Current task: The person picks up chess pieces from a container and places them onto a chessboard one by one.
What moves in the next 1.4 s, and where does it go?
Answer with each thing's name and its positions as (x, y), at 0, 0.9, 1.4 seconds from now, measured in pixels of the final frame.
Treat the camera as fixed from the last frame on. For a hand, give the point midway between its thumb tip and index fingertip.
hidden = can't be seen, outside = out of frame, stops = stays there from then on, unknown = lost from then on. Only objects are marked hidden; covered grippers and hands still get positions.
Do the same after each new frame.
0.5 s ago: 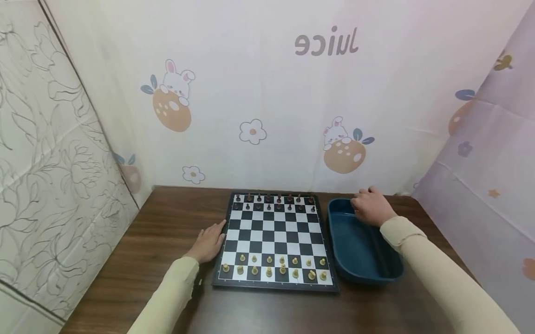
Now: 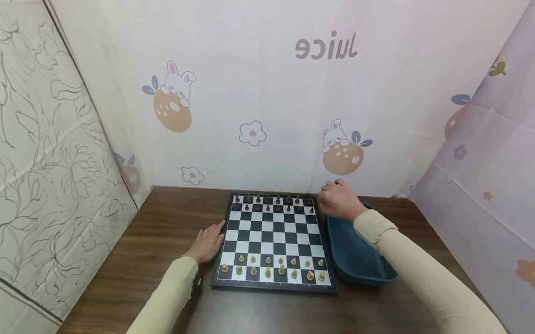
right hand: (331, 205) (246, 237) (232, 254)

